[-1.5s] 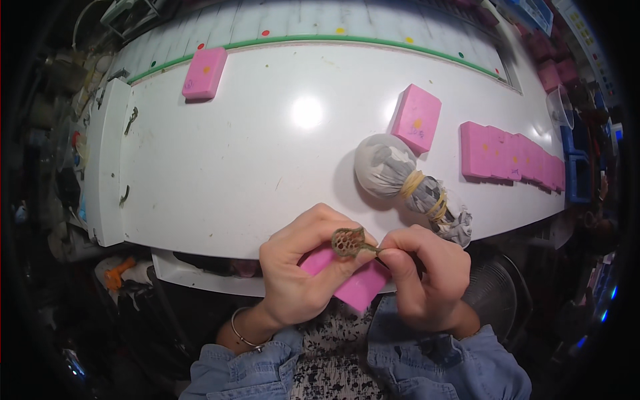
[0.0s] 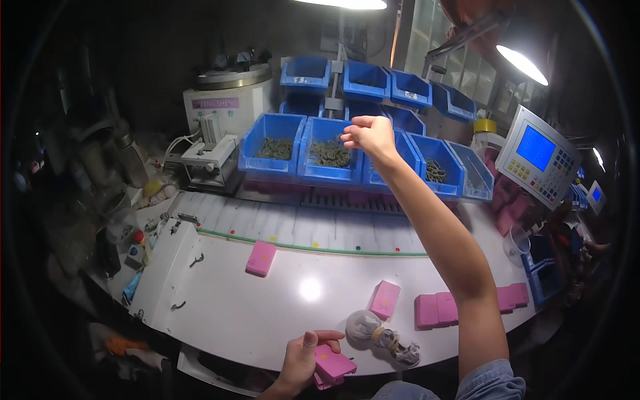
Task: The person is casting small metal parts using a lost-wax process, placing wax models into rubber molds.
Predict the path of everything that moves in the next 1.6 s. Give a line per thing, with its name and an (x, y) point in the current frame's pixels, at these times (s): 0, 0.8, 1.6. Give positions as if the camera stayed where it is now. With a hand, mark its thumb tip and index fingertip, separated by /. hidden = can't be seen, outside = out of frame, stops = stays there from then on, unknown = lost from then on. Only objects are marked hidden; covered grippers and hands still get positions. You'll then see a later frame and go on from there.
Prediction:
pink two-part rubber mold: (332, 366) (324, 351) (334, 361)
gray cloth powder pouch: (376, 333) (367, 324) (341, 338)
right hand: (352, 126)/(348, 123) (391, 349)/(369, 319) (368, 361)/(348, 339)

